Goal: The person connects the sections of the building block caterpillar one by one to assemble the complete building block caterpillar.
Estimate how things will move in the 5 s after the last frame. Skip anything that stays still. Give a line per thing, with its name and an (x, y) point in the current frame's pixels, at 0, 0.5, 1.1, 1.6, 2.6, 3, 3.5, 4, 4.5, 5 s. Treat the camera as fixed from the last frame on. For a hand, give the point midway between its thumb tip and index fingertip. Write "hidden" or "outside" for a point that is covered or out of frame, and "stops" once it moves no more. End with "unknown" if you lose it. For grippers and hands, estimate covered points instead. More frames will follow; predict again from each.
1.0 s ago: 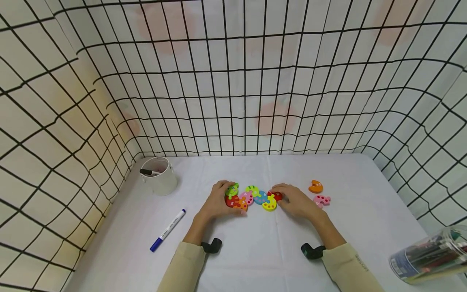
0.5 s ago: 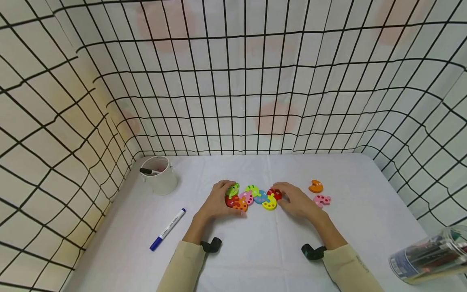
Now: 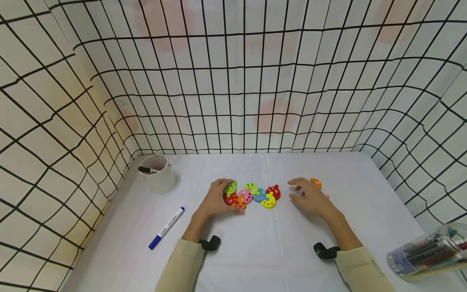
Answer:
pink dotted caterpillar block: (327, 197) (320, 197) (314, 201) (308, 201) (291, 187) (283, 183) (280, 185) stops
right hand: (292, 189) (311, 193) (311, 199) (308, 202) (293, 188) (285, 184) (280, 184) (279, 187) (284, 186) (300, 184)

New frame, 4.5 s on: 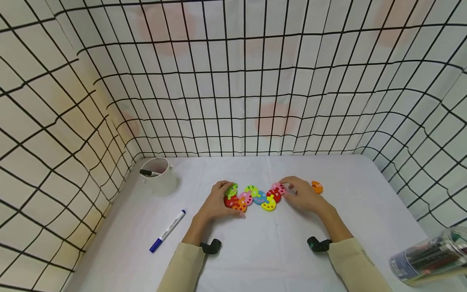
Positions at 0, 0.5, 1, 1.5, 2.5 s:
orange caterpillar tail block: (317, 187) (316, 187) (316, 187) (316, 188) (295, 191)
right hand: (285, 189) (301, 186) (314, 186) (316, 188) (295, 192)

